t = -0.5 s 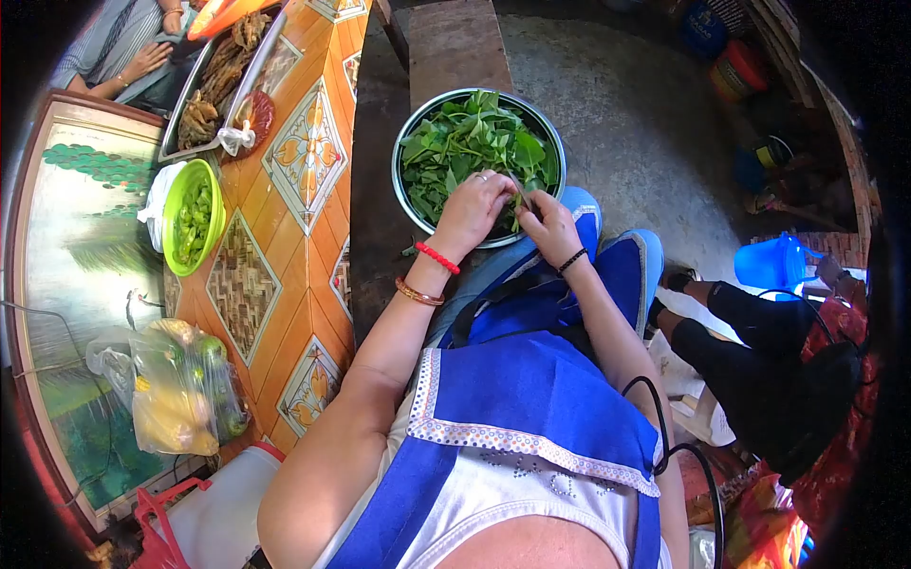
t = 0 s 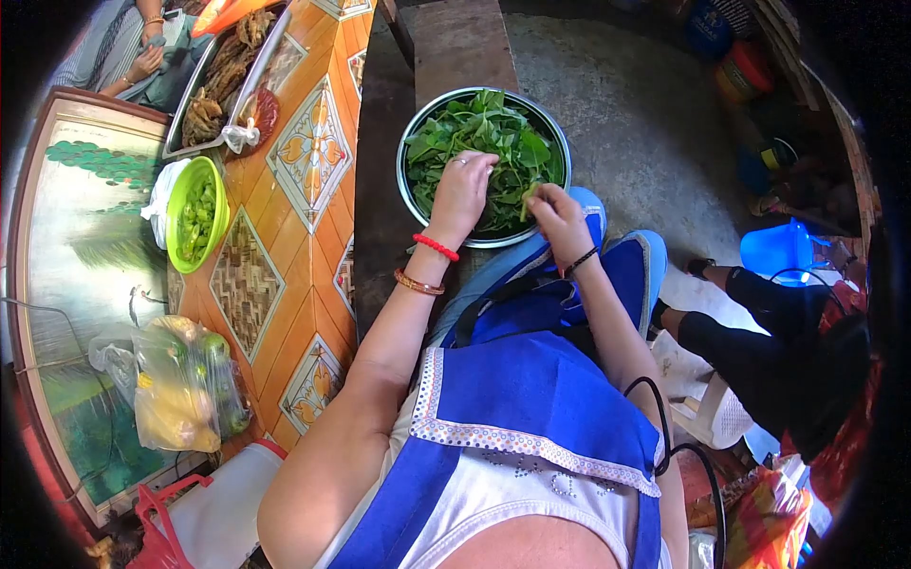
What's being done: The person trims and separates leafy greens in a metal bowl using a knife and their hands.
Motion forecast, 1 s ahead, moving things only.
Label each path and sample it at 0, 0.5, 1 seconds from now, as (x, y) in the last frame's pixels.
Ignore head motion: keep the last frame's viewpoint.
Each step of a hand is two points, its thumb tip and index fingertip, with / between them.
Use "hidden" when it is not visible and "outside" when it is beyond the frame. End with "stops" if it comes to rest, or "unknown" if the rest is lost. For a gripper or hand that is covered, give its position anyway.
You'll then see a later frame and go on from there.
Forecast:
small knife with orange handle: (528, 209) (549, 228) (534, 189)
leafy green stem: (531, 193) (538, 190) (502, 188)
left hand: (490, 168)/(492, 160) (532, 208)/(530, 193) (503, 203)/(497, 188)
right hand: (531, 202)/(530, 204) (540, 195)/(539, 197) (529, 205)/(540, 183)

